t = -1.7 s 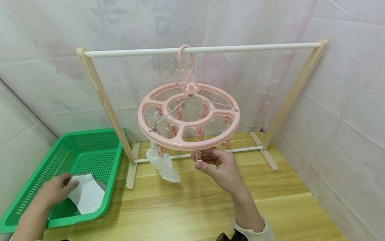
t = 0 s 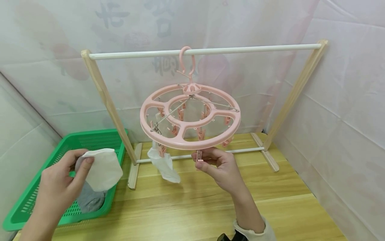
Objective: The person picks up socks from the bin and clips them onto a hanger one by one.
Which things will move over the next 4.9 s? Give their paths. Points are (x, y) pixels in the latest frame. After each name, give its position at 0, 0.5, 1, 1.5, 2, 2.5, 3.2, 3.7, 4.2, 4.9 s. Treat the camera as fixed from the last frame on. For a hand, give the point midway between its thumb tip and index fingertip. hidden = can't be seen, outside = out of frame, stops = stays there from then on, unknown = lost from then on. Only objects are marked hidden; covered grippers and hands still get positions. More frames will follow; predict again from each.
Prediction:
white sock: (102, 170) (123, 174) (147, 180) (168, 182) (177, 184) (180, 181) (181, 183) (183, 183) (187, 183) (190, 182)
left hand: (95, 158) (117, 163) (145, 168) (169, 170) (178, 173) (188, 168) (187, 169) (189, 170) (192, 170) (195, 168)

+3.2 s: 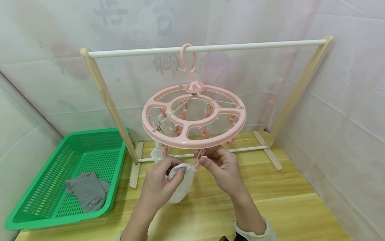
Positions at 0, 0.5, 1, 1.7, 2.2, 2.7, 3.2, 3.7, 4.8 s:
white sock: (183, 183) (185, 183) (189, 183) (192, 182) (194, 183) (194, 183) (194, 181) (196, 178) (197, 174)
left hand: (188, 169) (191, 170) (194, 170) (197, 168) (198, 167) (199, 169) (199, 169) (198, 169) (202, 143)

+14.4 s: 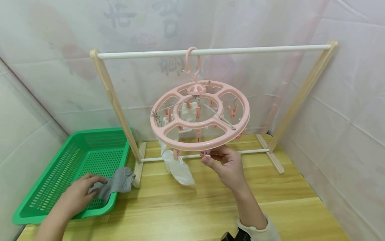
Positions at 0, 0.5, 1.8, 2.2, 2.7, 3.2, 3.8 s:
gray sock: (119, 181) (124, 179) (126, 179) (137, 194) (147, 190) (166, 189) (177, 183)
gray sock: (96, 190) (88, 180) stops
left hand: (107, 185) (134, 185) (135, 170) (148, 172) (166, 170) (179, 172) (189, 171)

